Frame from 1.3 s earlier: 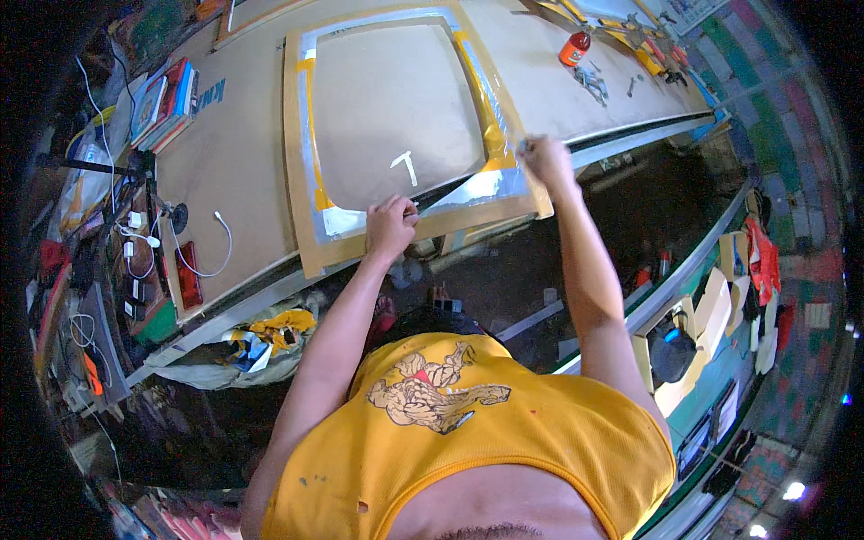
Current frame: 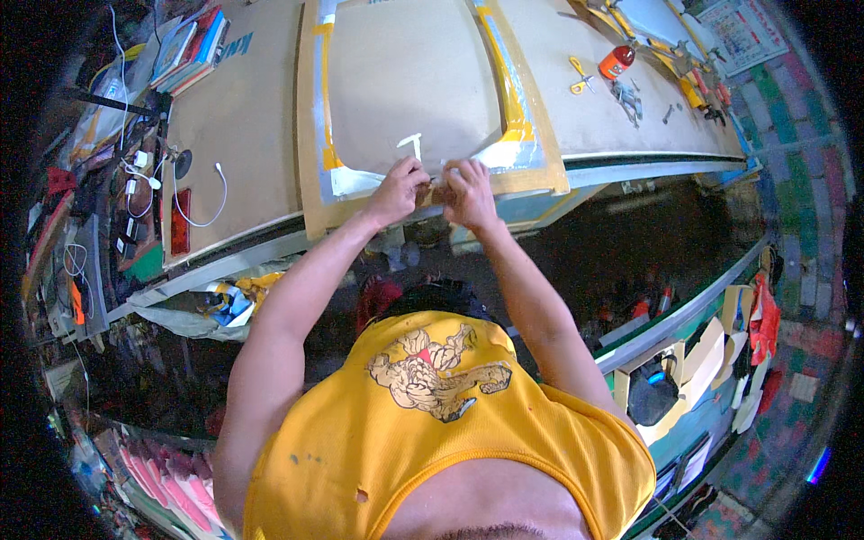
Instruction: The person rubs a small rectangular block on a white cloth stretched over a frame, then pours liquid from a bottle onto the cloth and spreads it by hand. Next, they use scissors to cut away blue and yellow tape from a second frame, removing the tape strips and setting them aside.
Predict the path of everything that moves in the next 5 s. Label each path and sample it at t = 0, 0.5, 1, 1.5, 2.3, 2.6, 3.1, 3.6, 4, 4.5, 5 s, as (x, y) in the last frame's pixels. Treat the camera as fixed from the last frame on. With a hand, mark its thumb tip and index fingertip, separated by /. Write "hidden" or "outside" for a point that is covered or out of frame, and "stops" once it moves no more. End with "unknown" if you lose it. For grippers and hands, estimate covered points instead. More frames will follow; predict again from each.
taped wooden screen frame: (416, 88) (412, 80) (413, 77) (411, 86) (387, 95) (395, 96) (395, 97) (398, 99) (395, 94) (396, 91) (407, 82)
small strip of clear tape: hidden hidden hidden hidden (473, 181) (475, 177) (468, 182) (462, 202) (474, 198) (472, 198) (514, 208)
left hand: (420, 187)/(423, 183) (418, 185)/(422, 181) (419, 191)/(422, 187) (424, 192)/(428, 184) (466, 184)/(467, 180) (463, 182)/(467, 179) (455, 189)/(463, 185) (452, 200)/(454, 199) (453, 197)/(458, 196) (454, 197)/(462, 192) (502, 210)/(511, 197)
right hand: (446, 193)/(443, 175) (433, 201)/(433, 182) (433, 205)/(432, 190) (435, 206)/(437, 197) (476, 188)/(485, 186) (473, 188)/(481, 183) (469, 196)/(477, 187) (459, 218)/(466, 208) (492, 184)/(495, 195) (482, 238)/(487, 240) (530, 213)/(538, 214)

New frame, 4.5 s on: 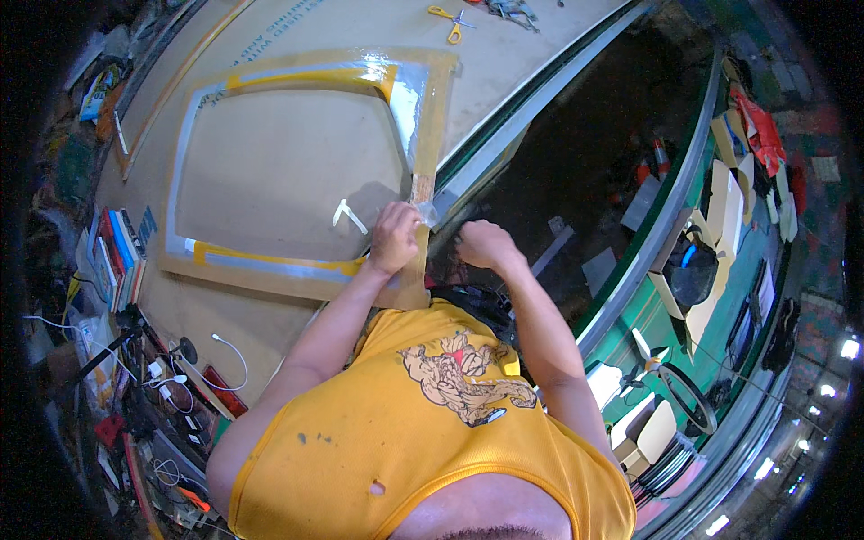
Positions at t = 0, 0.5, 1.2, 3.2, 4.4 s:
small strip of clear tape: (429, 215) (471, 207) (590, 190) (696, 34) hidden
left hand: (413, 226)/(417, 219) (461, 217)/(462, 201) (577, 185)/(585, 179) (684, 20)/(681, 20) (731, 35)/(730, 37)
right hand: (461, 243)/(467, 238) (488, 201)/(496, 192) (604, 205)/(592, 185) (695, 34)/(694, 35) (741, 45)/(741, 47)

